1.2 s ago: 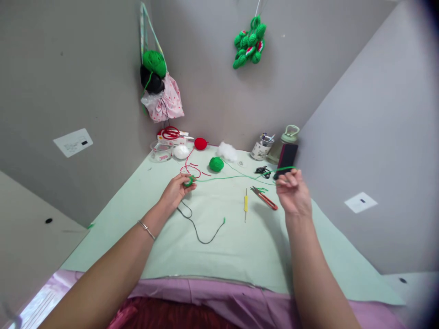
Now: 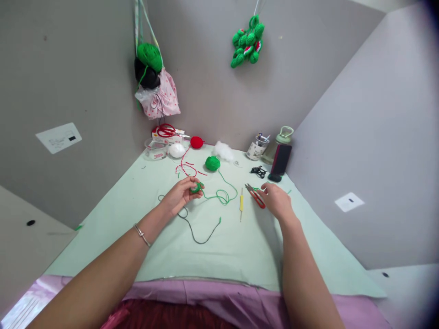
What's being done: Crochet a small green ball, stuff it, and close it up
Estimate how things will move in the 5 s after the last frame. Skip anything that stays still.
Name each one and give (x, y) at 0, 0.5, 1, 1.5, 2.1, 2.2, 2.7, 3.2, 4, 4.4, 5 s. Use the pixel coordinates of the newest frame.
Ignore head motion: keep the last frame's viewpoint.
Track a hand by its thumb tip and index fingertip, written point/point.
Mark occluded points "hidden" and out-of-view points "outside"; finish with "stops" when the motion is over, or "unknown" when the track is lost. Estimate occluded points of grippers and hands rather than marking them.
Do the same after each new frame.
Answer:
small green crocheted ball: (197, 188) (203, 192) (204, 190) (211, 196) (212, 198) (212, 199) (213, 199) (212, 197) (209, 196) (206, 193) (209, 199)
yellow-handled crochet hook: (241, 204) (240, 204) (244, 194) (254, 183) (242, 188) (240, 189) (243, 191) (248, 194) (250, 199) (253, 192) (254, 186)
left hand: (198, 186)/(197, 182) (207, 190)/(203, 188) (207, 189)/(202, 186) (215, 195)/(209, 193) (217, 197)/(213, 196) (217, 197)/(213, 196) (218, 197)/(213, 196) (218, 196)/(213, 196) (216, 194)/(212, 194) (213, 191)/(207, 191) (216, 198)/(212, 196)
right hand: (257, 191)/(259, 191) (245, 199)/(236, 196) (250, 199)/(245, 198) (250, 180)/(241, 186) (237, 185)/(232, 193) (236, 186)/(231, 195) (235, 192)/(230, 194) (232, 196)/(226, 199) (234, 201)/(228, 210) (236, 195)/(230, 197) (241, 190)/(240, 193)

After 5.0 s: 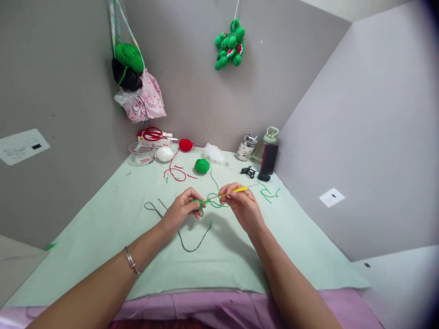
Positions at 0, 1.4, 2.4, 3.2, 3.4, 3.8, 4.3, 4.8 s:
small green crocheted ball: (198, 205) (195, 198) (194, 200) (194, 206) (207, 224) (200, 214) (200, 213) (203, 208)
yellow-handled crochet hook: (237, 190) (226, 206) (234, 189) (217, 201) (222, 196) (236, 189) (232, 193) (229, 199)
left hand: (204, 202)/(201, 201) (197, 196)/(200, 191) (199, 197)/(195, 193) (203, 208)/(197, 200) (210, 222)/(208, 215) (206, 213)/(205, 210) (205, 211)/(204, 207) (208, 204)/(206, 202)
right hand: (229, 193)/(227, 196) (226, 202)/(211, 199) (230, 186)/(221, 190) (211, 205)/(208, 215) (213, 198)/(216, 207) (230, 183)/(223, 193) (228, 189)/(219, 201) (214, 203)/(209, 202)

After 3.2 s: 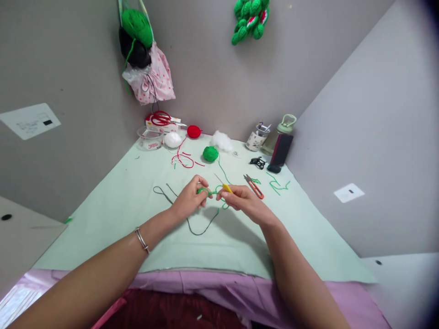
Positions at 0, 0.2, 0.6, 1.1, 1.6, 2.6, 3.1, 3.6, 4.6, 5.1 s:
small green crocheted ball: (203, 192) (216, 210) (210, 200) (210, 199) (213, 195) (240, 209) (239, 211) (238, 214) (234, 216) (243, 218)
yellow-handled crochet hook: (227, 188) (232, 184) (247, 177) (245, 181) (241, 187) (262, 219) (256, 222) (257, 223) (256, 224) (264, 221)
left hand: (212, 194)/(207, 186) (220, 209)/(217, 202) (216, 199)/(214, 196) (215, 198)/(214, 194) (218, 191)/(217, 188) (233, 205)/(230, 207) (237, 210)/(235, 213) (234, 211)/(232, 214) (229, 210)/(226, 213) (215, 187)/(216, 179)
right hand: (221, 192)/(217, 202) (223, 185)/(225, 194) (242, 171)/(234, 181) (241, 177)/(230, 188) (226, 190)/(220, 188) (242, 210)/(244, 202) (233, 215)/(236, 205) (234, 217)/(236, 206) (232, 219)/(234, 209) (250, 218)/(245, 208)

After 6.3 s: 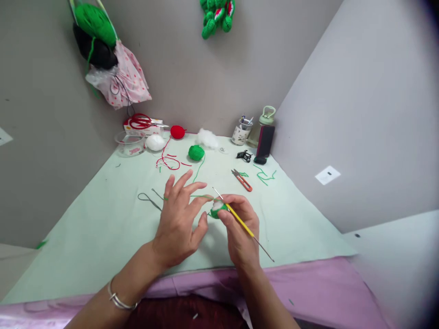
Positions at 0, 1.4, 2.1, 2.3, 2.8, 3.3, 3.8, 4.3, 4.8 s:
small green crocheted ball: (219, 209) (210, 214) (212, 220) (212, 220) (214, 229) (208, 225) (209, 228) (206, 227) (206, 218)
yellow-handled crochet hook: (240, 221) (239, 227) (245, 229) (247, 232) (246, 221) (249, 228) (248, 206) (260, 213) (256, 269)
green yarn strand: (198, 196) (197, 195) (198, 195) (199, 196) (201, 205) (197, 194) (201, 197) (202, 199) (196, 194)
left hand: (203, 213)/(212, 204) (214, 219)/(210, 196) (218, 228)/(212, 189) (221, 226)/(214, 190) (224, 239)/(220, 201) (216, 234)/(210, 185) (217, 237)/(217, 191) (212, 236)/(217, 195) (215, 223)/(209, 188)
right hand: (217, 208)/(224, 201) (219, 212)/(217, 204) (224, 220)/(220, 213) (224, 219)/(221, 213) (221, 214)/(221, 210) (223, 224)/(218, 221) (241, 208)/(231, 217) (239, 220)/(227, 227) (223, 235)/(213, 228)

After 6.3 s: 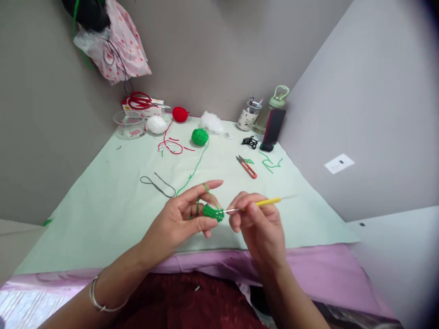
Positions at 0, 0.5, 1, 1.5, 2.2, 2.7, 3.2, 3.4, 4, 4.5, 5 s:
yellow-handled crochet hook: (265, 202) (264, 229) (273, 209) (270, 206) (263, 214) (249, 203) (255, 192) (257, 189) (260, 201) (251, 273) (248, 275)
green yarn strand: (206, 187) (208, 195) (209, 197) (214, 199) (206, 191) (200, 182) (202, 186) (203, 188) (204, 190) (197, 188) (196, 192)
left hand: (220, 219)/(223, 183) (215, 211)/(223, 190) (210, 215)/(222, 198) (214, 215)/(229, 198) (223, 222)/(222, 188) (219, 218)/(216, 178) (219, 221)/(221, 188) (217, 222)/(221, 188) (215, 222)/(220, 188) (220, 213)/(212, 181) (220, 212)/(210, 180)
right hand: (246, 203)/(235, 209) (231, 213)/(226, 207) (252, 206)/(244, 207) (252, 205)/(244, 208) (236, 210)/(229, 209) (227, 206)/(222, 202) (236, 198)/(228, 203) (238, 199)/(227, 203) (232, 209)/(220, 212) (220, 226)/(207, 232) (226, 224)/(214, 220)

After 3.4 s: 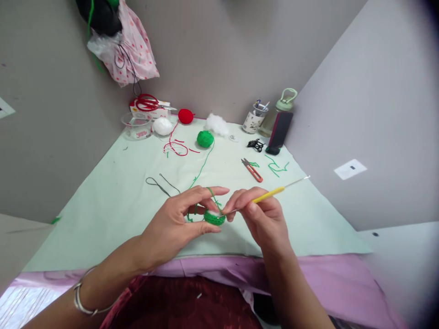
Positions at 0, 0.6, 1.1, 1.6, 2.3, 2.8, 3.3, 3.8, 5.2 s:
small green crocheted ball: (215, 218) (213, 218) (217, 215) (225, 215) (221, 219) (217, 220) (224, 218) (223, 217) (221, 216)
yellow-handled crochet hook: (268, 195) (272, 208) (262, 283) (260, 286) (285, 270) (289, 228) (268, 243) (267, 219) (268, 249)
left hand: (225, 227)/(229, 192) (222, 227)/(228, 192) (228, 218)/(220, 184) (230, 218)/(218, 184) (226, 213)/(228, 190) (222, 219)/(227, 192) (227, 219)/(229, 193) (226, 217)/(227, 191) (225, 214)/(221, 189)
right hand: (247, 204)/(236, 208) (241, 214)/(229, 218) (228, 232)/(216, 237) (234, 230)/(223, 226) (241, 230)/(233, 226) (253, 220)/(245, 218) (234, 218)/(225, 214) (240, 211)/(232, 209) (236, 219)/(231, 212)

